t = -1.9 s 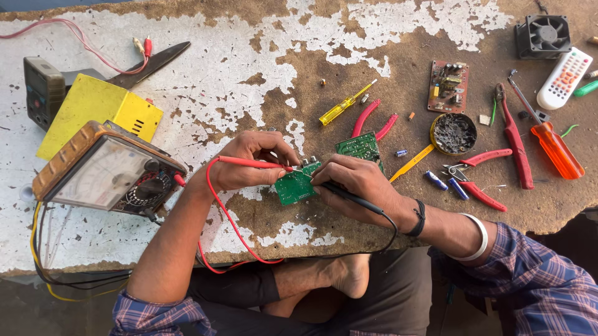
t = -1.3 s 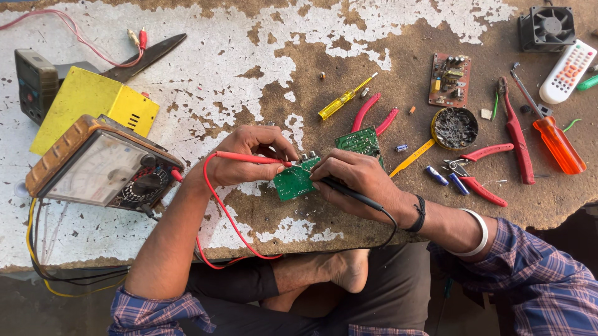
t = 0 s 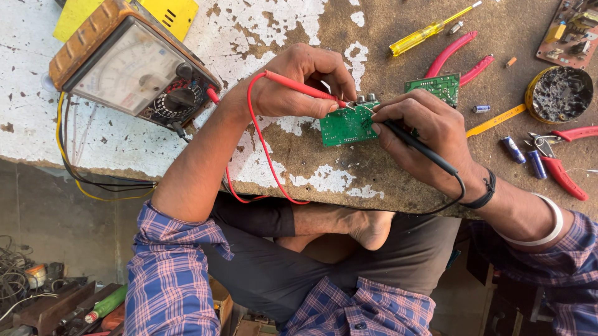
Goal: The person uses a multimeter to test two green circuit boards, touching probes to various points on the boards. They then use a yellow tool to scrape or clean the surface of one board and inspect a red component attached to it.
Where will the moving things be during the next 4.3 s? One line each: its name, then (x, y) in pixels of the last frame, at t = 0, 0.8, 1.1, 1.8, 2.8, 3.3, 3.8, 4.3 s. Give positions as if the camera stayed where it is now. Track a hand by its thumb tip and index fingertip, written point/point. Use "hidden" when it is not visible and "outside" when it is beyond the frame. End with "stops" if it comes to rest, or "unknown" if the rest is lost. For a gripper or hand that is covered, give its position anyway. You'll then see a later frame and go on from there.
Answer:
black multimeter probe: (419, 147) (433, 143) (433, 143) (428, 144) (416, 145) (418, 147) (421, 148) (430, 151)
right hand: (376, 128)/(382, 116) (392, 124)/(390, 110) (388, 123)/(389, 110) (385, 125)/(383, 113) (374, 132)/(373, 121) (374, 132)/(373, 121) (377, 130)/(376, 120) (385, 134)/(381, 123)

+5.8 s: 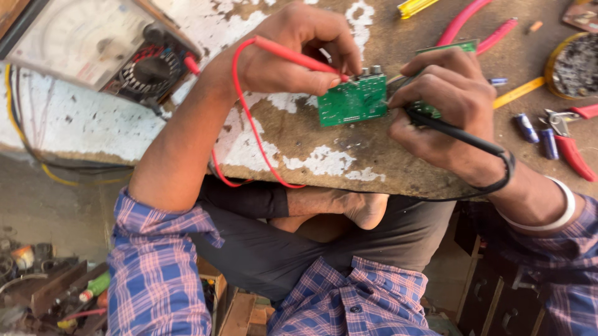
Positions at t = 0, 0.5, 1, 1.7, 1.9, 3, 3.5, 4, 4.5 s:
red multimeter probe: (296, 58) (301, 46) (317, 54) (319, 38) (320, 5) (356, 61) (354, 46) (345, 18) outside
black multimeter probe: (455, 133) (456, 126) (458, 148) (463, 151) (464, 151) (474, 146) (465, 148) (453, 150) (456, 148)
dark green circuit board with metal connectors: (352, 101) (386, 90) (391, 105) (395, 103) (395, 103) (390, 104) (385, 99) (380, 90) (379, 90)
left hand: (333, 85)/(347, 72) (329, 69)/(357, 54) (350, 84)/(371, 70) (363, 64)/(375, 42) (364, 24)/outside (369, 104)/(389, 95) (372, 88)/(383, 79) (376, 53)/(391, 34) (375, 29)/(376, 40)
right hand: (402, 113)/(400, 101) (417, 126)/(430, 104) (427, 136)/(430, 123) (422, 138)/(428, 123) (423, 137)/(429, 122) (428, 128)/(435, 115) (420, 134)/(425, 120) (413, 140)/(413, 124) (414, 137)/(413, 123)

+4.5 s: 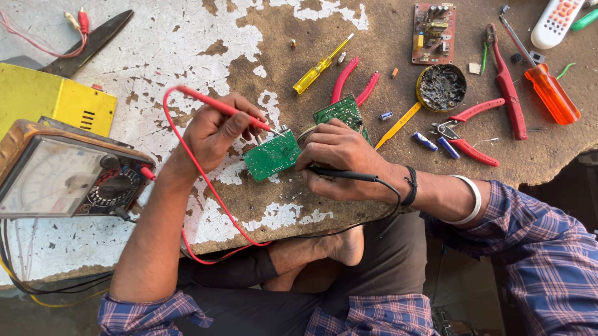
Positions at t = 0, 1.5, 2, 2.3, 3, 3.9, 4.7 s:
red multimeter probe: (222, 107) (228, 125) (228, 126) (228, 130) (224, 156) (236, 161) (230, 152)
black multimeter probe: (343, 174) (322, 192) (314, 192) (313, 191) (313, 192) (312, 190) (312, 187)
dark green circuit board with metal connectors: (272, 155) (253, 166) (255, 169) (251, 169) (254, 169) stops
left hand: (247, 121)/(260, 124) (244, 139)/(265, 132) (234, 130)/(258, 120) (229, 131)/(248, 137) (250, 161)/(259, 143) (264, 164)/(257, 129) (253, 145)/(262, 133)
right hand: (312, 178)/(304, 168) (288, 210)/(288, 191) (284, 202)/(275, 186) (284, 202)/(275, 185) (284, 202)/(274, 185) (284, 200)/(273, 183) (281, 196)/(272, 179)

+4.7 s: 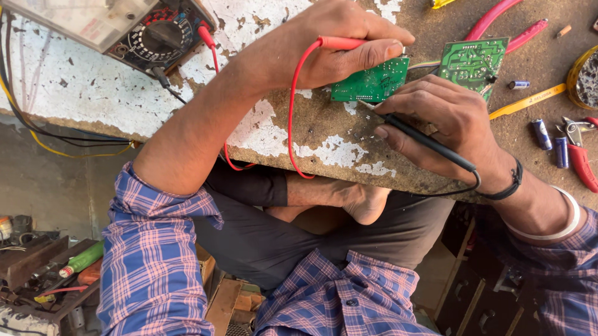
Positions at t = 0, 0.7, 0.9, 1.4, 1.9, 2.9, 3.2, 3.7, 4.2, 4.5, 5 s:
black multimeter probe: (429, 143) (410, 133) (413, 130) (412, 131) (422, 129) (422, 111) (416, 113) (424, 103) (440, 134) (442, 124) (440, 123)
left hand: (391, 51)/(400, 39) (377, 50)/(397, 41) (378, 51)/(398, 40) (379, 48)/(398, 39) (381, 48)/(395, 40) (381, 50)/(398, 42) (380, 53)/(398, 46) (383, 53)/(400, 47) (383, 50)/(400, 45) (386, 51)/(404, 43) (391, 54)/(410, 45)
right hand: (379, 133)/(383, 108) (382, 129)/(385, 116) (382, 124)/(385, 113) (385, 127)/(385, 116) (388, 122)/(395, 116) (392, 102)/(401, 93) (387, 107)/(391, 92) (391, 92)/(397, 81) (401, 109)/(414, 93) (411, 102)/(417, 94) (406, 103)/(413, 95)

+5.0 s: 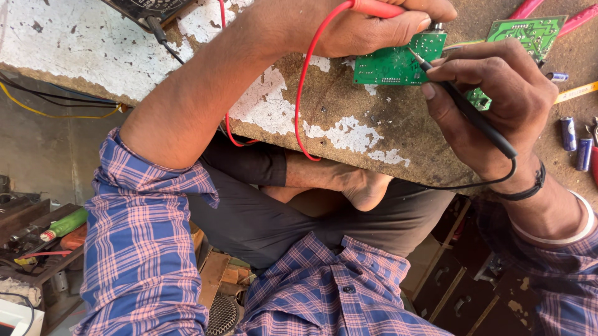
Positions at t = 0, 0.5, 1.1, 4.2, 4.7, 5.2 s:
black multimeter probe: (468, 109) (470, 106) (482, 103) (483, 113) (482, 108) (473, 109)
left hand: (424, 25)/(446, 16) (422, 26)/(445, 10) (424, 28)/(444, 13) (419, 25)/(417, 28) unknown
right hand: (432, 84)/(442, 75) (436, 81)/(444, 74) (441, 77)/(451, 71) (452, 86)/(456, 77) (450, 81)/(456, 74) (435, 93)/(450, 76)

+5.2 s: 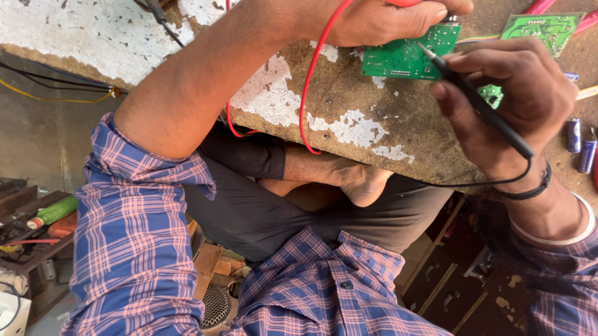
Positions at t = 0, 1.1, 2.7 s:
black multimeter probe: (483, 106) (456, 115) (448, 102)
left hand: (437, 19)/(428, 25) (435, 25)/(455, 17) (434, 23)/(459, 12)
right hand: (445, 89)/(461, 72) (410, 106)/(430, 77) (422, 96)/(416, 67)

